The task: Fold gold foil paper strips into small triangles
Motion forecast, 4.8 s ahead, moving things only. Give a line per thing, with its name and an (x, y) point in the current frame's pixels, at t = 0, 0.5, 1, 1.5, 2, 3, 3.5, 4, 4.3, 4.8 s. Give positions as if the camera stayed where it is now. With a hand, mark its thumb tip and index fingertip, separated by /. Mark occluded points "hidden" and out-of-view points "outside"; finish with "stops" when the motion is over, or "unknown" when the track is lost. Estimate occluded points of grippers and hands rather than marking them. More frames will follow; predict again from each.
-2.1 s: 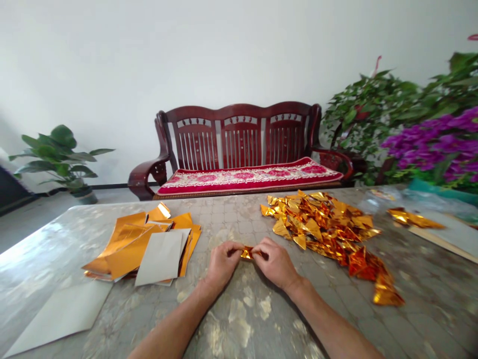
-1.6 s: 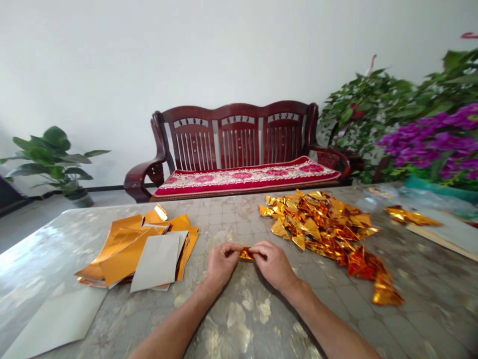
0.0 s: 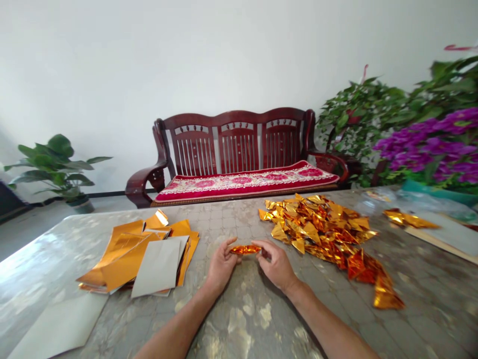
folded gold foil piece: (246, 249) (246, 249) (244, 251) (243, 249) (244, 253) (246, 260) (246, 260) (246, 262) (246, 260) (246, 254)
left hand: (239, 255)/(239, 240) (238, 255)/(237, 239) (234, 254)/(236, 241) (231, 253)/(237, 242) (232, 252)/(238, 246) (243, 264)/(249, 261) (243, 264)/(248, 265) (245, 265)/(249, 266) (242, 263)/(248, 266) (240, 257)/(246, 252)
right hand: (260, 256)/(250, 243) (259, 254)/(253, 239) (262, 255)/(249, 243) (258, 258)/(246, 252) (256, 260)/(246, 257) (252, 262)/(244, 262) (252, 262)/(244, 262) (252, 263)/(243, 263) (252, 262)/(243, 263) (255, 255)/(246, 250)

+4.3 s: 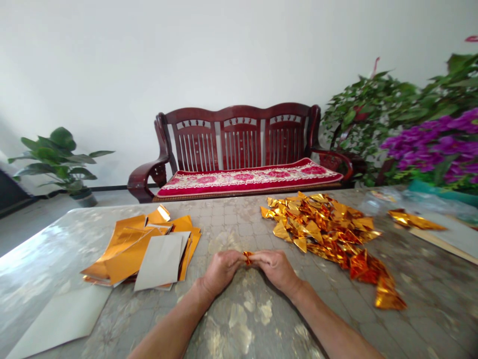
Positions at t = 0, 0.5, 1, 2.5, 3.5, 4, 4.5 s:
left hand: (244, 261)/(249, 263) (242, 254)/(247, 249) (237, 252)/(237, 261) (237, 251)/(239, 250) (242, 262)/(248, 254) (236, 252)/(243, 251) (238, 254)/(245, 256)
right hand: (254, 259)/(245, 260) (257, 253)/(247, 247) (259, 251)/(251, 243) (261, 250)/(254, 239) (258, 256)/(251, 246) (260, 251)/(252, 242) (257, 249)/(253, 245)

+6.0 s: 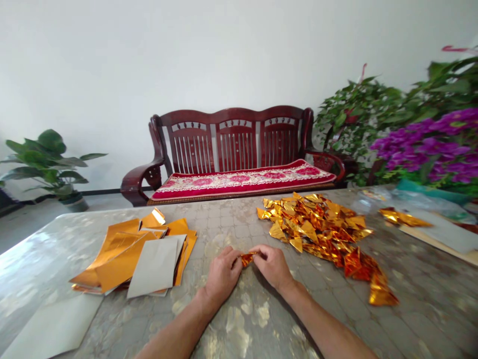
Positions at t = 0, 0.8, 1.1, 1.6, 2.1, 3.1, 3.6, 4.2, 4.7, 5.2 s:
left hand: (239, 257)/(246, 260) (240, 254)/(244, 252) (238, 257)/(245, 248) (237, 253)/(243, 255) (236, 254)/(242, 256) (234, 253)/(240, 254) (235, 253)/(240, 253) (242, 259)/(248, 259) (242, 259)/(248, 259) (238, 258)/(240, 257)
right hand: (256, 256)/(248, 256) (261, 253)/(253, 249) (262, 251)/(253, 247) (265, 242)/(261, 234) (302, 234)/(297, 231) (299, 231)/(291, 225) (263, 253)/(250, 253) (257, 253)/(250, 257) (255, 255)/(246, 258) (253, 255)/(247, 254)

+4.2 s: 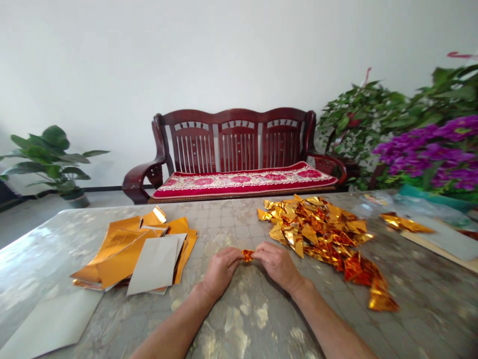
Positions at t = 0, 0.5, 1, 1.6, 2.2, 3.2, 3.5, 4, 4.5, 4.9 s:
left hand: (242, 260)/(248, 260) (242, 259)/(248, 260) (238, 259)/(240, 258) (237, 257)/(240, 263) (237, 255)/(241, 265) (237, 260)/(240, 268) (235, 255)/(241, 254) (228, 261)/(241, 261) (228, 260)/(236, 262) (235, 254)/(237, 260)
right hand: (257, 255)/(250, 258) (255, 256)/(246, 258) (253, 256)/(247, 255) (255, 254)/(250, 256) (253, 256)/(246, 256) (253, 258)/(249, 263) (254, 255)/(247, 251) (252, 264)/(244, 263) (254, 259)/(246, 263) (252, 257)/(248, 263)

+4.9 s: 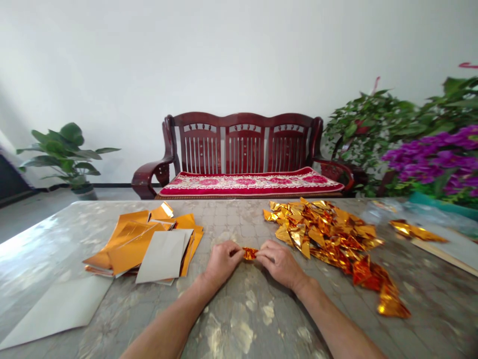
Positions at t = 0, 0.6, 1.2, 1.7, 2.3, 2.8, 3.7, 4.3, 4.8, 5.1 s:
folded gold foil piece: (250, 254) (250, 254) (250, 252) (252, 249) (297, 235) hidden hidden hidden hidden hidden
white-backed foil sheet: (162, 256) (162, 256) (162, 256) (162, 256) (162, 256) (162, 256) (162, 256) (171, 259) (173, 258) (198, 265)
left hand: (241, 251)/(243, 257) (240, 252)/(246, 250) (238, 250)/(244, 249) (238, 247)/(242, 245) (234, 248)/(237, 243) (233, 251)/(239, 250) (197, 227)/(199, 224) (169, 246)/(170, 246) (169, 241)/(169, 248) (206, 247)/(207, 252)
right hand: (259, 254)/(255, 260) (260, 252)/(253, 253) (267, 257)/(252, 250) (270, 253)/(258, 253) (303, 232)/(293, 226) (327, 234)/(321, 224) (273, 252)/(262, 255) (272, 255)/(261, 260) (272, 255)/(261, 259) (272, 252)/(259, 250)

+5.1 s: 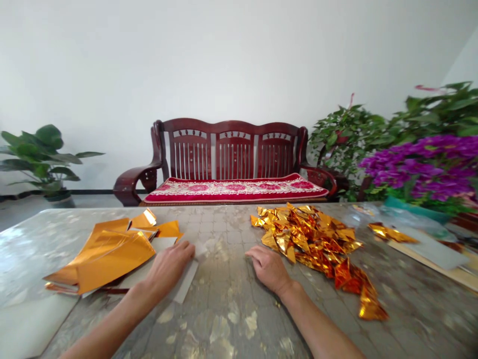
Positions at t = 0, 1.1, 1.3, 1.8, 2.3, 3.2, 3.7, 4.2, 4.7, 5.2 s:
white-backed foil sheet: (178, 276) (210, 267) stops
gold foil triangle: (270, 240) (252, 242) (242, 251) (238, 257) stops
left hand: (188, 256)/(190, 261) (223, 261)/(230, 253) (224, 260)/(234, 250) (227, 261)/(236, 263) (233, 260)/(235, 267) (227, 261)/(234, 258) (227, 260)/(234, 257) (228, 261)/(235, 256) (228, 261)/(235, 257) (226, 256)/(233, 254)
right hand: (257, 258)/(244, 257) (261, 244)/(256, 241) (250, 251)/(247, 252) (252, 256)/(242, 256) (249, 258)/(243, 260) (247, 260)/(239, 259) (247, 259)/(239, 258) (246, 259)/(239, 258) (246, 260)/(241, 258) (253, 252)/(244, 252)

